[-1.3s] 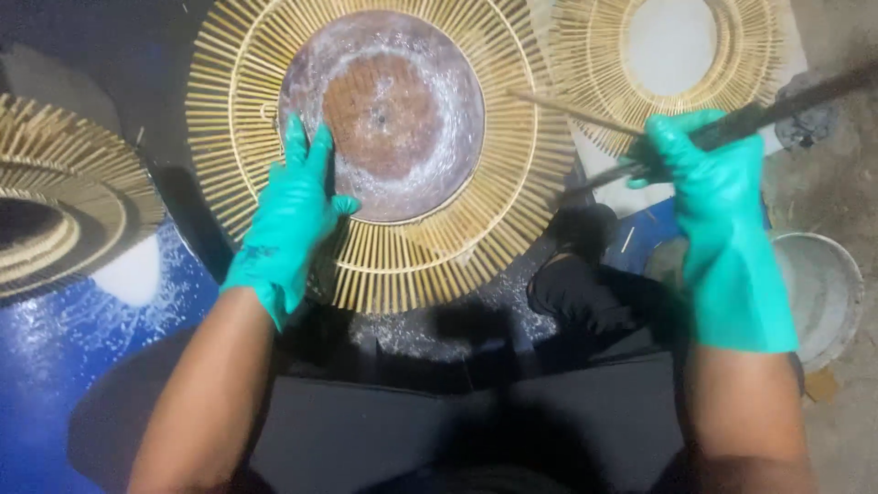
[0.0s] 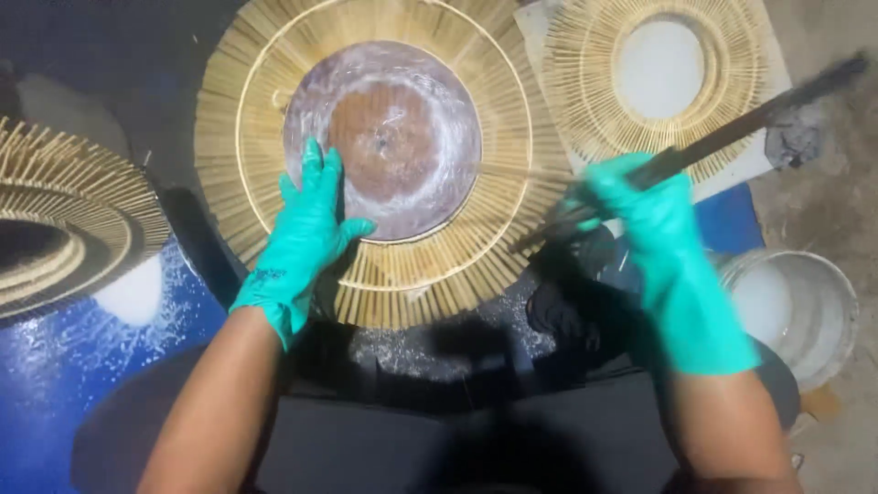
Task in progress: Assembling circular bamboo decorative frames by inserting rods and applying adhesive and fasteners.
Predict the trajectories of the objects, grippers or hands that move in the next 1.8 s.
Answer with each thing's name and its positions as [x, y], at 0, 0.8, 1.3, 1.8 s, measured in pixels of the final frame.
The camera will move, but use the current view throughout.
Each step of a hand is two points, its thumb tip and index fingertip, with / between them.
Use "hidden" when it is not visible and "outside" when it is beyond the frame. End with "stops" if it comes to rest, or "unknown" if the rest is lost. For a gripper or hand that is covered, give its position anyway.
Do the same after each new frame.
long dark metal blade tool: [690, 154] [661, 162] [670, 219] [547, 353]
thin bamboo stick: [542, 177] [546, 180] [620, 158] [543, 260]
left hand: [367, 228]/[331, 150] [375, 237]/[328, 152] [393, 219]/[336, 148] [419, 221]/[340, 179]
right hand: [593, 170]/[598, 175] [598, 181]/[607, 193] [648, 194]/[637, 199] [555, 303]/[524, 299]

